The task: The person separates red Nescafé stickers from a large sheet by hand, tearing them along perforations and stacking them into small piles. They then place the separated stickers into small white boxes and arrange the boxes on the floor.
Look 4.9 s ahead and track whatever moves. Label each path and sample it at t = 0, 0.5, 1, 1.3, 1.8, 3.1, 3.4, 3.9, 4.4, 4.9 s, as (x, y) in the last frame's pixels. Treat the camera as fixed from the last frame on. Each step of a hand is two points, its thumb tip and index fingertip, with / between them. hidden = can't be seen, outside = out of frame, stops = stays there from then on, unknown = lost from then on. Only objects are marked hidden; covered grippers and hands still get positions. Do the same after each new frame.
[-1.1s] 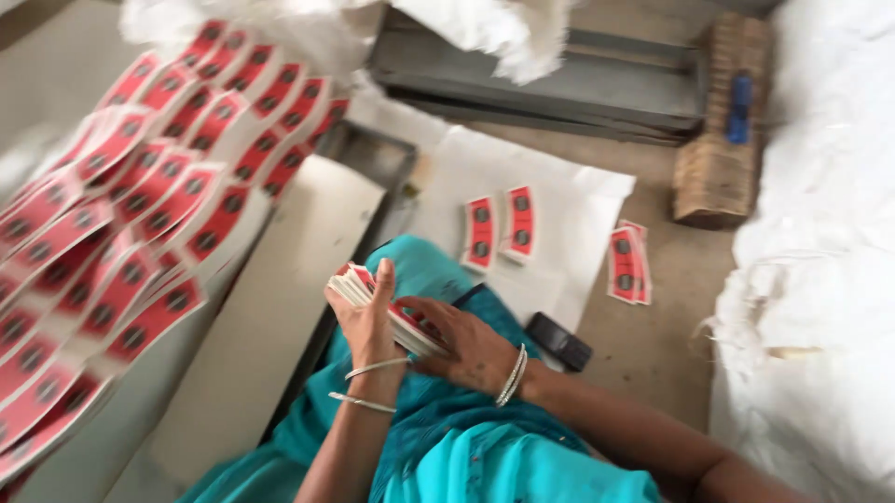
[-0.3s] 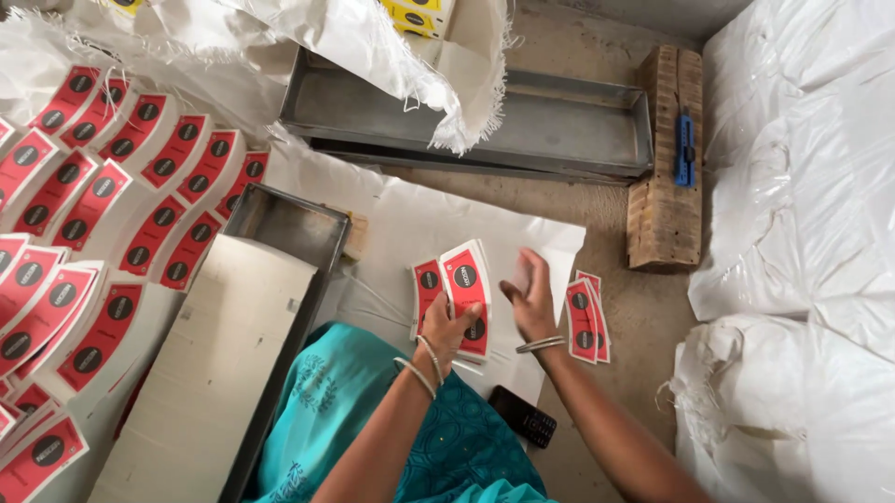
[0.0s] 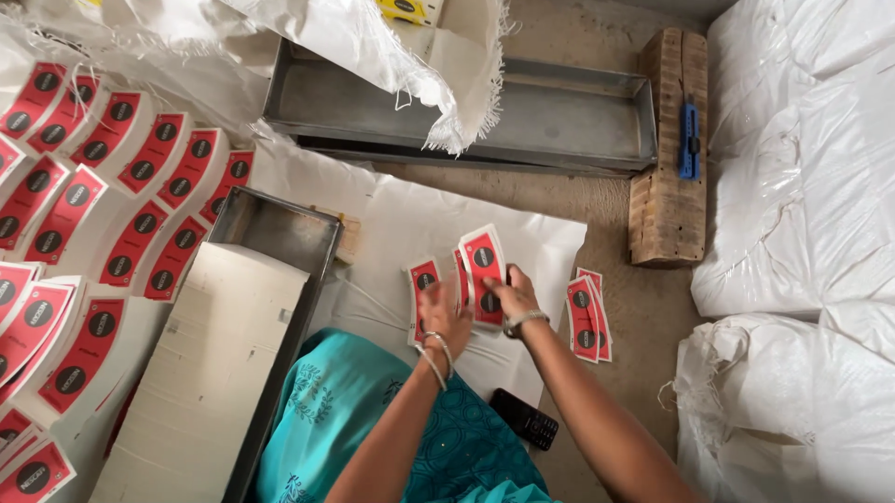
stack of red Nescafé stickers: (484, 277) (466, 282) (458, 282) (456, 287) (500, 318) (526, 315) (525, 313) (512, 317) (517, 321) (500, 321)
left hand: (467, 311)/(448, 277) (437, 323)/(408, 297) (434, 321)/(412, 296) (436, 320)/(415, 298) (437, 324)/(405, 292) (477, 334)/(501, 292) (478, 340)/(503, 296) (474, 340)/(486, 283) (489, 338)/(488, 292) (500, 340)/(486, 283)
right hand: (482, 281)/(489, 275) (461, 291)/(487, 277) (455, 291)/(473, 280) (455, 300)/(466, 279) (526, 338)/(521, 307) (556, 316)/(574, 287) (562, 322)/(571, 297) (530, 332)/(531, 295) (529, 335)/(526, 299) (511, 344)/(521, 309)

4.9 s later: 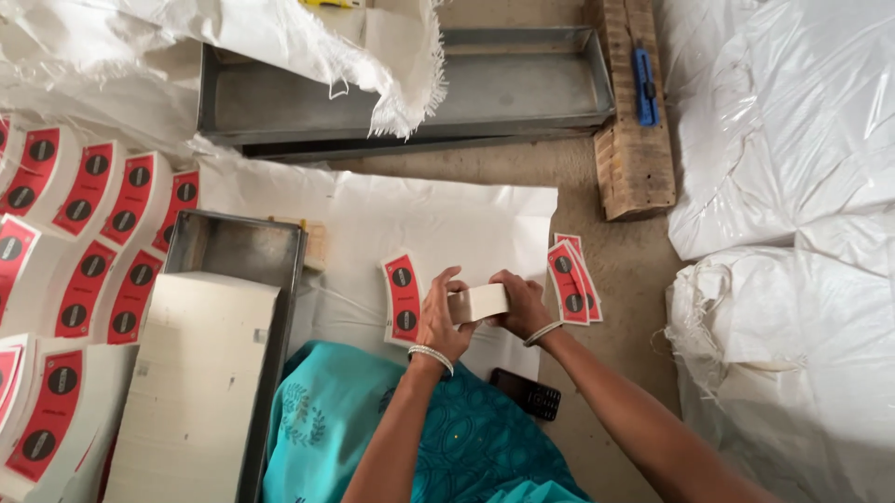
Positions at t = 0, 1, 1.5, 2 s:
stack of red Nescafé stickers: (478, 302) (483, 301) (482, 304) (463, 316)
left hand: (480, 321)/(457, 266) (481, 334)/(448, 271) (467, 331)/(461, 279) (461, 343)/(441, 298)
right hand: (494, 323)/(498, 286) (520, 314)/(498, 274) (516, 305)/(501, 282) (474, 341)/(476, 307)

